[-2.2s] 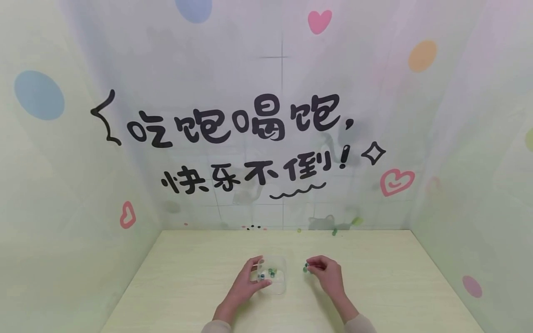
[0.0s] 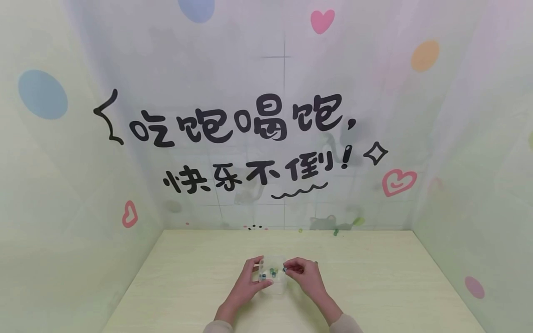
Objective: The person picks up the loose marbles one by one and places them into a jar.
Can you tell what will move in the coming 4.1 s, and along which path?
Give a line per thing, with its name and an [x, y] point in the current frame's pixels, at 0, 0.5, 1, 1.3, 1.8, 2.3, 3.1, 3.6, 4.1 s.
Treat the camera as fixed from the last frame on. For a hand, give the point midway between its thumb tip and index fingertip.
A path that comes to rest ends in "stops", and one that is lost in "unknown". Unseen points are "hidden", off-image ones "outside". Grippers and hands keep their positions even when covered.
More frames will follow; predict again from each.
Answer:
dark blue glass marble: [285, 269] [278, 274] [271, 278] stops
right hand: [277, 268] [280, 267] [284, 267] [288, 267] [293, 266] [298, 265] [307, 267] stops

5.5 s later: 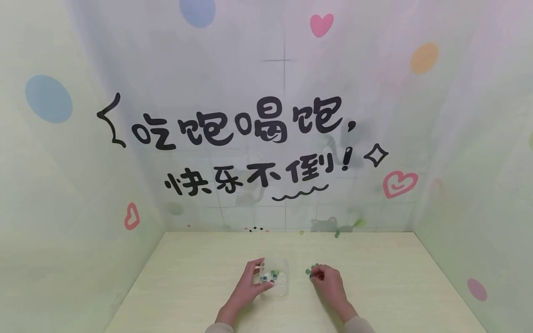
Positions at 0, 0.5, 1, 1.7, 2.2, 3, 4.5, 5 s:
blue glass marble: [312, 275] [310, 272] [307, 269] [301, 268] [294, 268] [286, 273] [277, 279] [277, 279]
right hand: [304, 276] [303, 272] [299, 269] [292, 267] [286, 267] [278, 271] [297, 265] [308, 262]

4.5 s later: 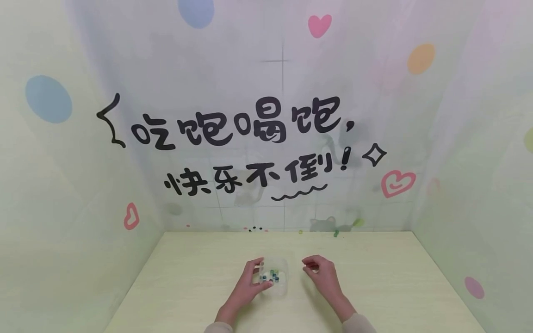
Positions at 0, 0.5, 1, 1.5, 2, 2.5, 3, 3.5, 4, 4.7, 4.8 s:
green glass marble: [307, 270] [307, 270] [307, 270] [307, 270] [305, 269] [303, 271] [301, 269] [294, 267] [287, 267] [280, 280] [279, 282]
right hand: [296, 265] [307, 261] [307, 264] [300, 268] [297, 270] [295, 272] [294, 269] [286, 266] [279, 266] [282, 266] [284, 264]

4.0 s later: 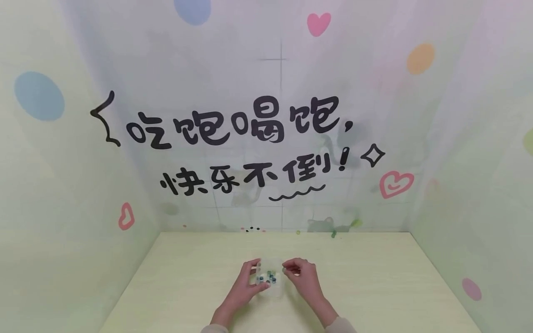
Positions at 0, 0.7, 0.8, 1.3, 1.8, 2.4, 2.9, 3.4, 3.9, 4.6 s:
green glass marble: [284, 268] [277, 282] [276, 283] [271, 293] stops
right hand: [276, 268] [279, 267] [282, 265] [299, 257] [308, 257] [302, 252] [299, 253] [297, 254] [297, 255] [301, 254]

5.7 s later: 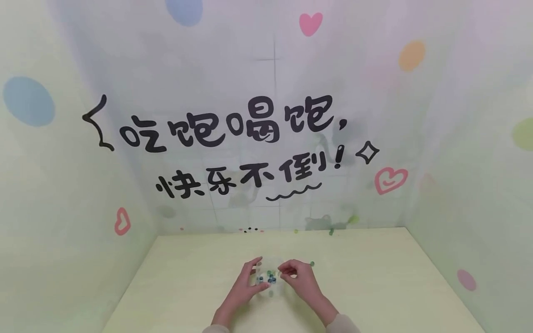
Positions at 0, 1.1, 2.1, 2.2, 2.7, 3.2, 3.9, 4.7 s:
right hand: [273, 271] [307, 258] [307, 259] stops

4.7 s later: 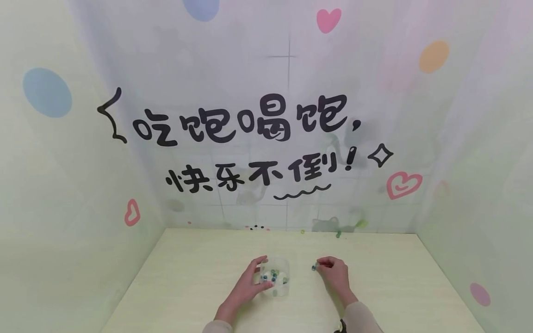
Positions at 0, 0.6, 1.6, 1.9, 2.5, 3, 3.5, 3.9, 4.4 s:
green glass marble: [317, 264] [318, 265] [315, 264] [310, 264] [297, 264] [288, 268] hidden hidden hidden
right hand: [311, 264] [312, 264] [307, 263] [303, 264] [289, 264] [281, 267] [281, 267] [286, 267] [293, 265]

